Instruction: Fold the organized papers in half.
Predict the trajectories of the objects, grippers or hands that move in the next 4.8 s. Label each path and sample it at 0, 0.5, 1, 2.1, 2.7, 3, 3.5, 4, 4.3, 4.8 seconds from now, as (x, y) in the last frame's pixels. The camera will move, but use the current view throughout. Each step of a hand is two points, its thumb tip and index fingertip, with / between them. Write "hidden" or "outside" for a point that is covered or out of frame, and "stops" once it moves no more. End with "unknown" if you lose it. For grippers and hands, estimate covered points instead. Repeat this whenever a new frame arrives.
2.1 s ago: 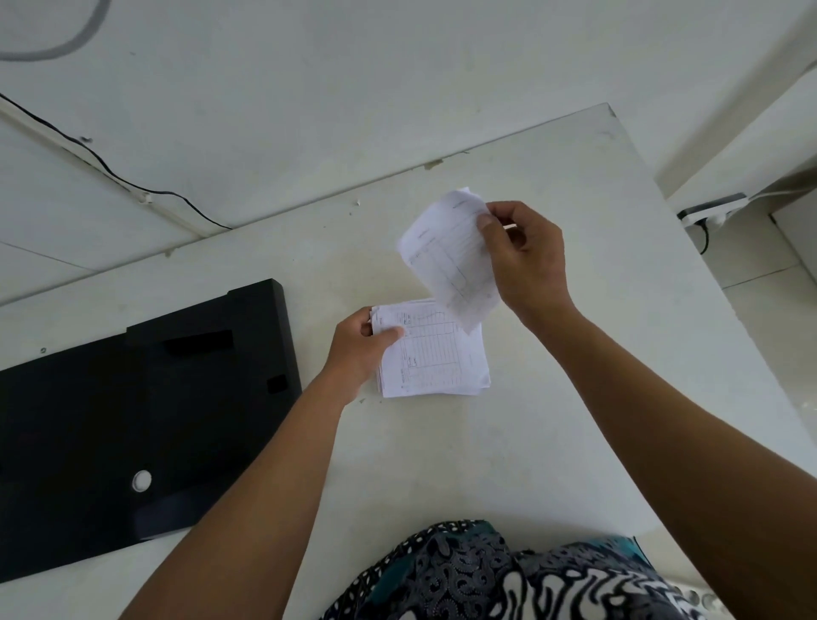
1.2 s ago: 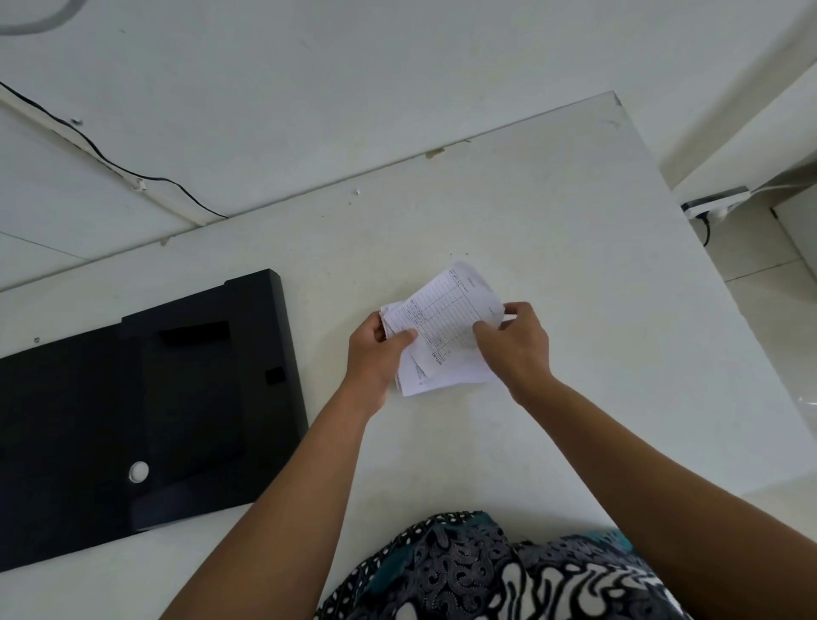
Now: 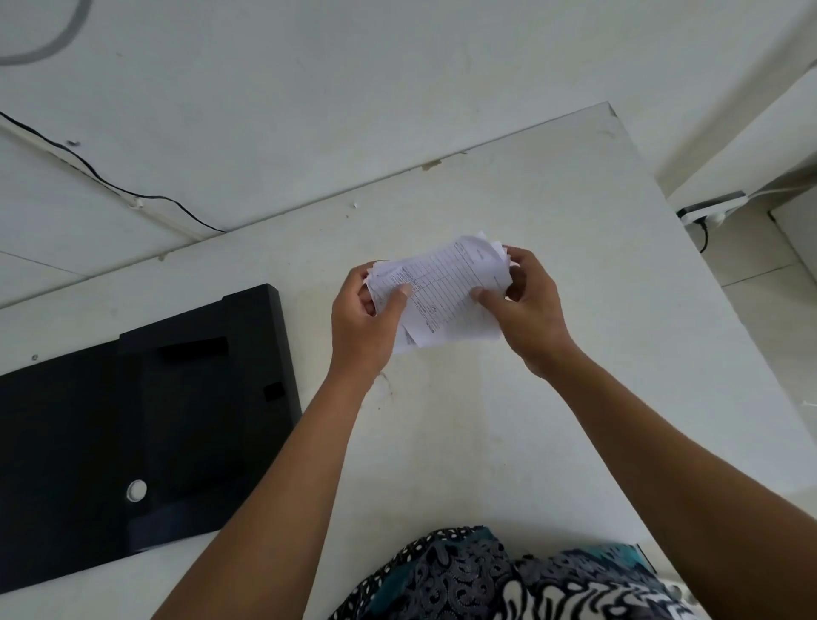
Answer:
stack of white paper receipts: (442, 294) (446, 311) (449, 283) (449, 302) (442, 263) (443, 253) (448, 274) (440, 264) (445, 267) (442, 282)
left hand: (405, 284)/(389, 268) (396, 287)/(393, 261) (402, 264)/(398, 248) (424, 314)/(403, 292) (414, 287)/(395, 275) (419, 267)/(418, 253) (412, 267)/(412, 261) (402, 270)/(413, 281) (405, 265)/(419, 271) (406, 282)/(413, 284)
right hand: (477, 290)/(491, 255) (476, 265)/(468, 258) (482, 242)/(485, 237) (478, 318)/(487, 298) (463, 302)/(467, 284) (472, 275)/(527, 220) (468, 280)/(476, 263) (473, 275)/(479, 256) (482, 262)/(478, 250) (473, 297)/(478, 278)

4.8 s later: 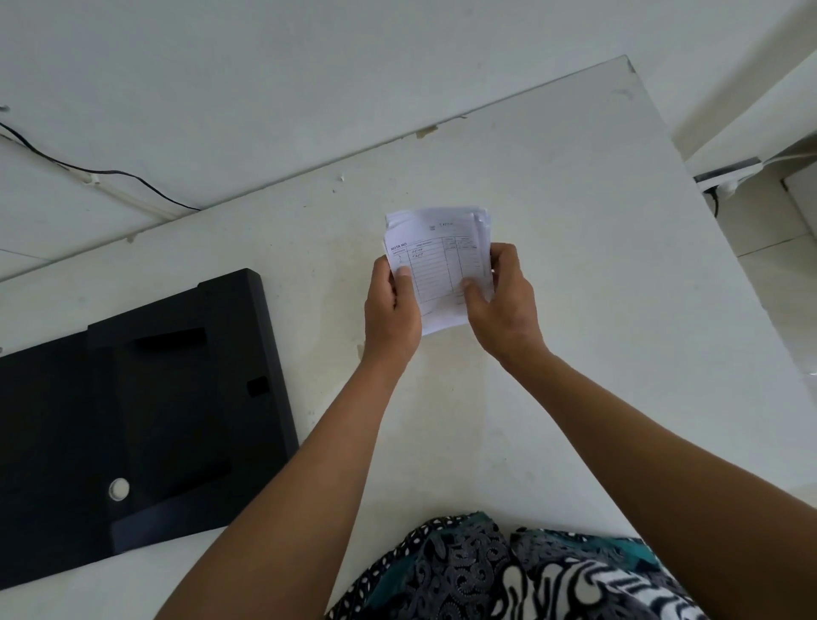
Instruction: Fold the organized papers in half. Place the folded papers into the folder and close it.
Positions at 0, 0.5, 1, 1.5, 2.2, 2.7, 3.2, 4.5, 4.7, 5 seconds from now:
stack of white paper receipts: (439, 266) (446, 265) (450, 283) (451, 277) (448, 277) (386, 317) (171, 433) (182, 403) (176, 397) (174, 418)
left hand: (400, 267)/(408, 269) (414, 278)/(411, 270) (415, 259)/(414, 262) (391, 241)/(418, 252) (412, 296)/(418, 297) (353, 320)/(326, 275) (116, 426)/(146, 391) (195, 398)/(193, 374) (191, 396)/(187, 380) (188, 417)/(194, 408)
right hand: (473, 282)/(480, 261) (466, 280)/(482, 269) (481, 247)/(489, 249) (479, 249)/(479, 237) (470, 298)/(481, 290) (420, 314)/(430, 305) (228, 402)/(250, 381) (253, 394)/(273, 363) (256, 395)/(269, 364) (262, 406)/(271, 368)

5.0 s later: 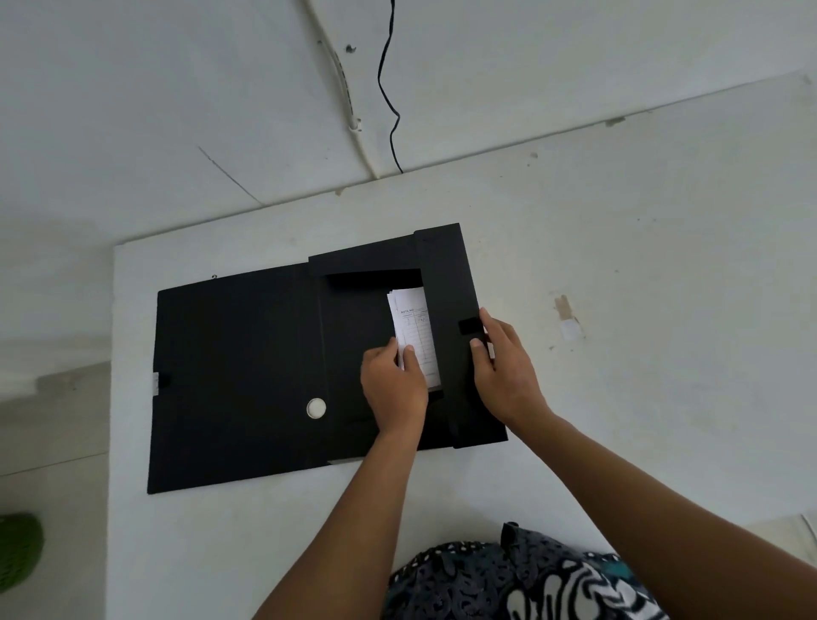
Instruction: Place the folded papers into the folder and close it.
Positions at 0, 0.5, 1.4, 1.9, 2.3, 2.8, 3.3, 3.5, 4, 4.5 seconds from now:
stack of white paper receipts: (415, 335) (423, 333) (421, 339) (397, 344) (397, 344) (397, 344) (397, 344) (397, 344) hidden hidden
black box folder: (319, 364) (319, 364) (319, 364) (319, 364) (319, 364) (336, 361) (305, 376) (356, 381) (422, 329) (417, 339)
left hand: (404, 344)/(398, 342) (405, 341)/(394, 324) (418, 390)/(406, 355) (213, 416)/(195, 396) (165, 454)/(149, 440) (177, 430)/(172, 431) (83, 394)/(132, 390) (182, 377)/(193, 357) (359, 350)/(357, 319) (392, 368)/(375, 334)
right hand: (475, 341)/(479, 309) (478, 342)/(481, 308) (476, 342)/(480, 310) (313, 394)/(313, 348) (230, 475)/(244, 400) (238, 483)/(247, 403) (212, 371)/(228, 348) (189, 288)/(209, 289) (455, 281)/(467, 242) (471, 336)/(489, 304)

